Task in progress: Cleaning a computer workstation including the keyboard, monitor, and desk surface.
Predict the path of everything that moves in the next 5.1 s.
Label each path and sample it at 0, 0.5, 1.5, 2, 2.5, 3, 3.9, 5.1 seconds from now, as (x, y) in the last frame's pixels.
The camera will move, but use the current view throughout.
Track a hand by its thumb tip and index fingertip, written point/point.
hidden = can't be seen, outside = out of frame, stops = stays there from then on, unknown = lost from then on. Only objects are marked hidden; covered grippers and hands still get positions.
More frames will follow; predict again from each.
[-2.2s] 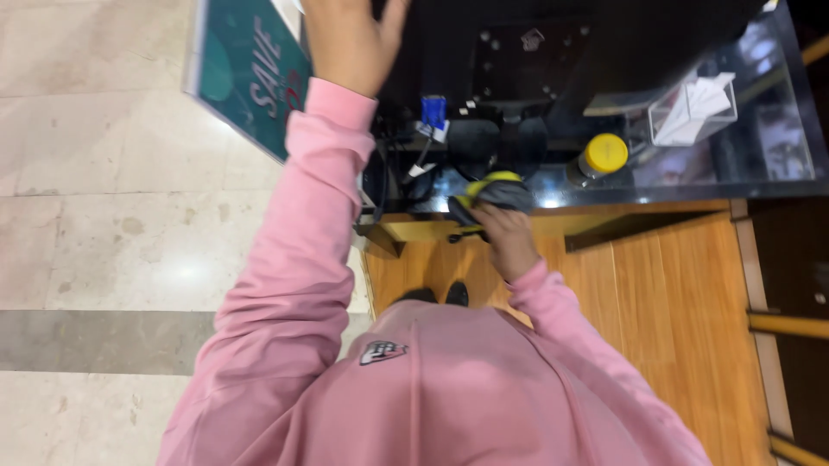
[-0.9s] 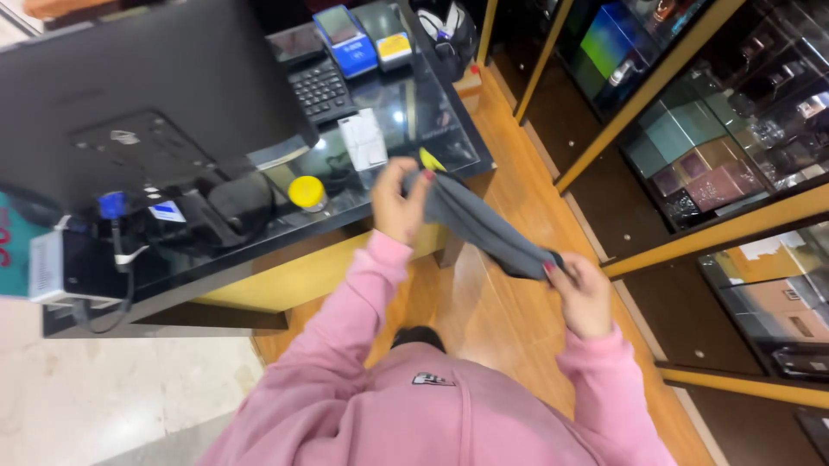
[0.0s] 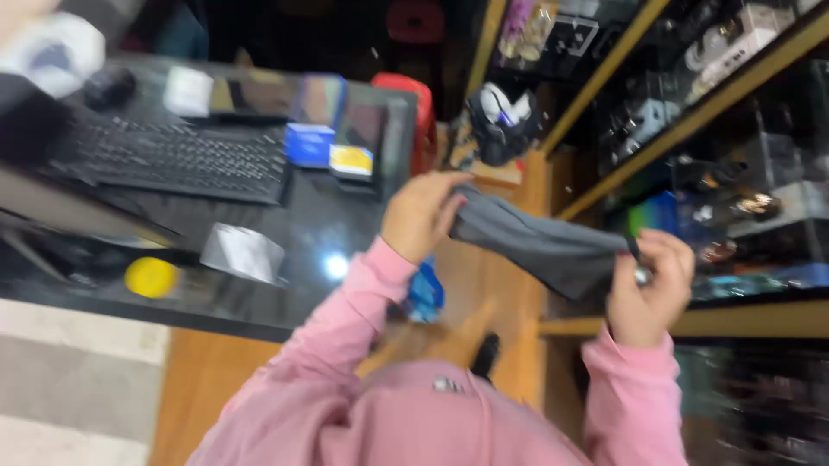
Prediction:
grey and yellow cloth: (544, 246) (566, 152) outside outside outside outside outside outside
black payment terminal with yellow label: (356, 145) (356, 145) (356, 145) (356, 145) (382, 141) (378, 282) stops
clear acrylic cup with papers: (244, 254) (244, 254) (244, 254) (244, 254) (244, 254) (244, 254) (270, 243) (168, 191)
left hand: (460, 193)/(464, 172) (506, 142)/(503, 135) outside (395, 124)/(391, 139) (386, 156)/(389, 155) (390, 305)/(384, 295) (282, 227)/(285, 271) (187, 183)/(169, 213)
right hand: (627, 249)/(631, 251) (617, 130)/(619, 120) outside outside outside outside outside outside

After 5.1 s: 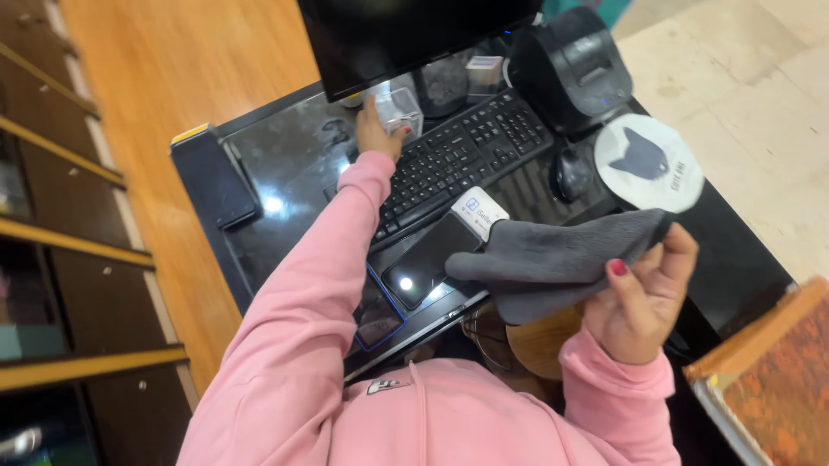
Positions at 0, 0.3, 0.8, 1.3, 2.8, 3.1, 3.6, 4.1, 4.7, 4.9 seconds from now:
grey and yellow cloth: (557, 261) (649, 223) (591, 192) (610, 186) (586, 179) (601, 187) (612, 195) (611, 190) (613, 177) (571, 191)
blue payment terminal: (376, 311) (376, 311) (354, 271) (289, 177) (280, 180) stops
white and black payment terminal: (443, 249) (443, 249) (443, 249) (443, 249) (453, 225) (281, 142) (281, 106) (306, 108) (328, 156) (328, 156)
left hand: (405, 131)/(372, 92) (359, 134)/(313, 120) (396, 282)/(325, 296) (327, 194)/(264, 196) (457, 264)/(426, 228) (333, 159)/(287, 168) (325, 115)/(267, 133) (346, 121)/(295, 128) (332, 192)/(299, 193) (345, 260)/(315, 258)
right hand: (612, 267)/(656, 227) (698, 210)/(743, 164) (628, 169)/(639, 125) (648, 161)/(656, 128) (612, 157)/(618, 126) (637, 166)/(649, 141) (646, 171)/(656, 137) (647, 169)/(660, 133) (641, 162)/(652, 128) (590, 173)/(600, 131)

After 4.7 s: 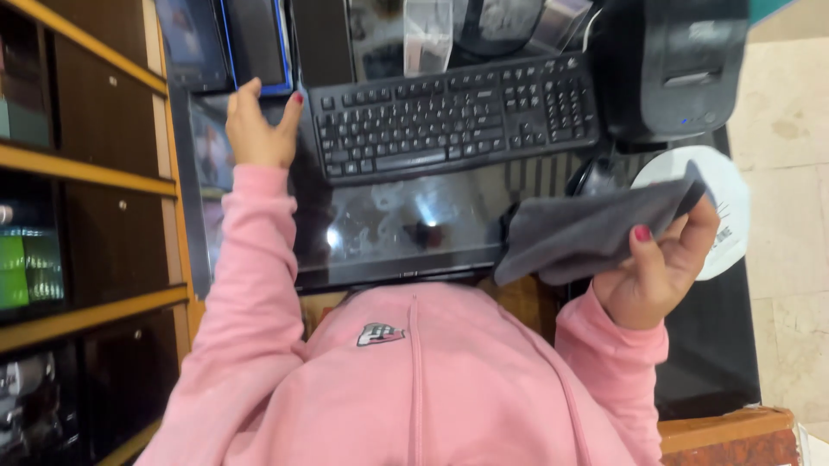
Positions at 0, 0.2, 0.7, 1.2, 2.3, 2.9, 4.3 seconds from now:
grey and yellow cloth: (596, 233) (551, 220) (537, 256) (372, 250) (535, 179) (540, 205) (596, 80)
black keyboard: (453, 118) (453, 118) (453, 118) (453, 118) (436, 140) (422, 150) (442, 152)
left hand: (297, 97)/(257, 83) (285, 181)/(250, 166) (366, 241)/(357, 209) (339, 221)/(340, 208) (332, 216)/(319, 125) (312, 215)/(300, 111) (532, 75)/(539, 68)
right hand: (638, 232)/(676, 198) (584, 209)/(621, 167) (585, 262)/(585, 262) (418, 270)/(419, 260) (589, 124)/(598, 94) (593, 152)/(595, 139) (587, 106)/(586, 79)

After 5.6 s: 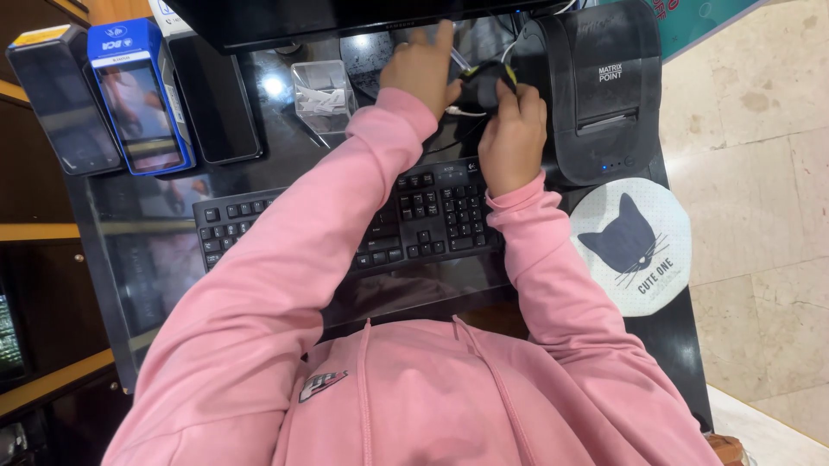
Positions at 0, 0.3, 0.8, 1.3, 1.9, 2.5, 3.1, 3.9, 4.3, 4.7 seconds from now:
grey and yellow cloth: (487, 85) (497, 57) (479, 116) (603, 208) (596, 204) (602, 212) (603, 223) (538, 68) (530, 143) (628, 211)
small clear card holder: (453, 57) (434, 70) (433, 62) (483, 54) (479, 47) stops
left hand: (453, 90)/(447, 30) (448, 93)/(413, 39) (451, 82)/(413, 38) (483, 61)/(468, 28) (482, 38)/(457, 29) (464, 48)/(463, 42) (456, 48)/(459, 45) (451, 116)/(455, 118) (439, 117)/(447, 107) (391, 304)/(354, 228)
right hand: (501, 119)/(496, 87) (457, 82)/(474, 33) (494, 131)/(484, 107) (644, 227)/(642, 189) (633, 222)/(630, 186) (640, 233)/(637, 199) (631, 249)/(640, 211) (507, 92)/(512, 85) (509, 160)/(500, 147) (690, 241)/(673, 196)

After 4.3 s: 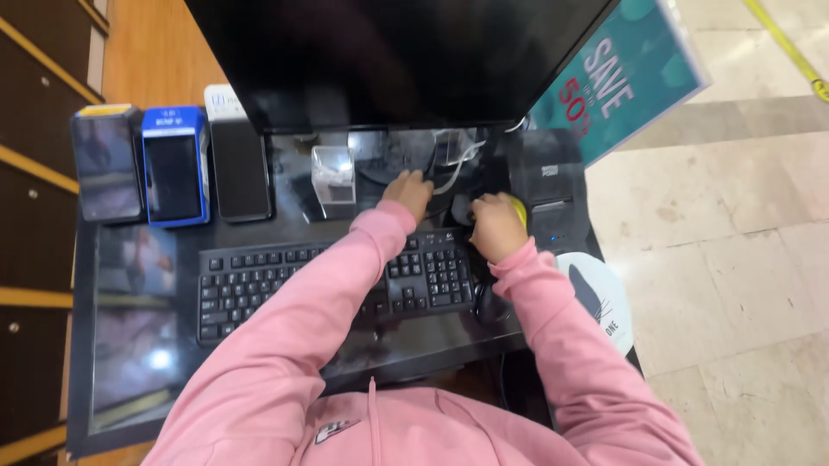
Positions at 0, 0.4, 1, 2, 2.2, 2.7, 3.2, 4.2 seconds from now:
grey and yellow cloth: (495, 210) (575, 233) (545, 291) (377, 297) (290, 283) (397, 295) (419, 313) (392, 299)
black keyboard: (337, 285) (337, 275) (347, 266) (375, 245) (379, 245) (373, 247) (372, 249) (376, 271)
left hand: (423, 191)/(429, 184) (381, 339)/(356, 264) (284, 335)/(187, 289) (228, 312)/(206, 268) (216, 309)/(209, 266) (226, 309)/(212, 266) (250, 322)/(233, 224) (236, 338)/(195, 281)
right hand: (479, 223)/(472, 213) (611, 261)/(594, 227) (560, 298)/(553, 275) (337, 324)/(337, 289) (259, 330)/(242, 293) (365, 326)/(361, 290) (420, 265)/(422, 265) (355, 215)/(355, 210)

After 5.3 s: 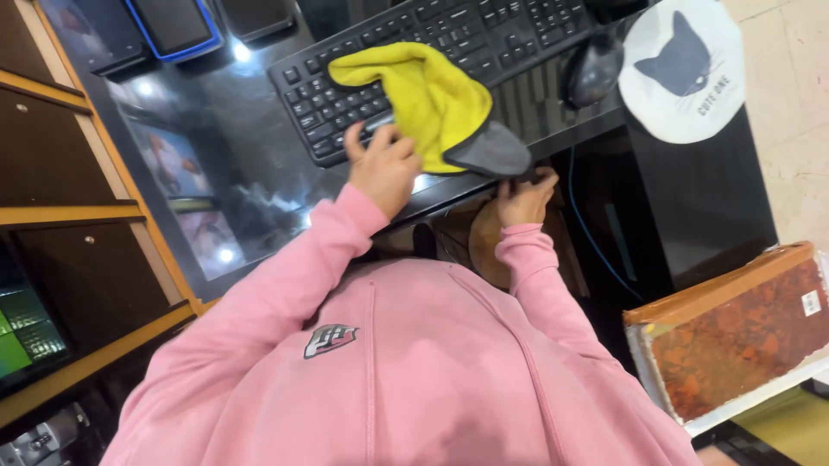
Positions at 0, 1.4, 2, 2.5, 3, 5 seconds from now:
grey and yellow cloth: (427, 106) (293, 177) stops
small purple brush: hidden hidden (452, 236) (452, 236) (449, 237) (393, 265)
left hand: (415, 170)/(413, 173) (441, 258)/(440, 231) (421, 271)/(410, 269) (390, 254)/(376, 239) (394, 265)/(392, 248) unknown
right hand: (505, 184)/(516, 178) (458, 253)/(443, 251) (489, 210)/(488, 200) (486, 219)/(479, 209) (458, 240)/(455, 230) (504, 211)/(495, 205)

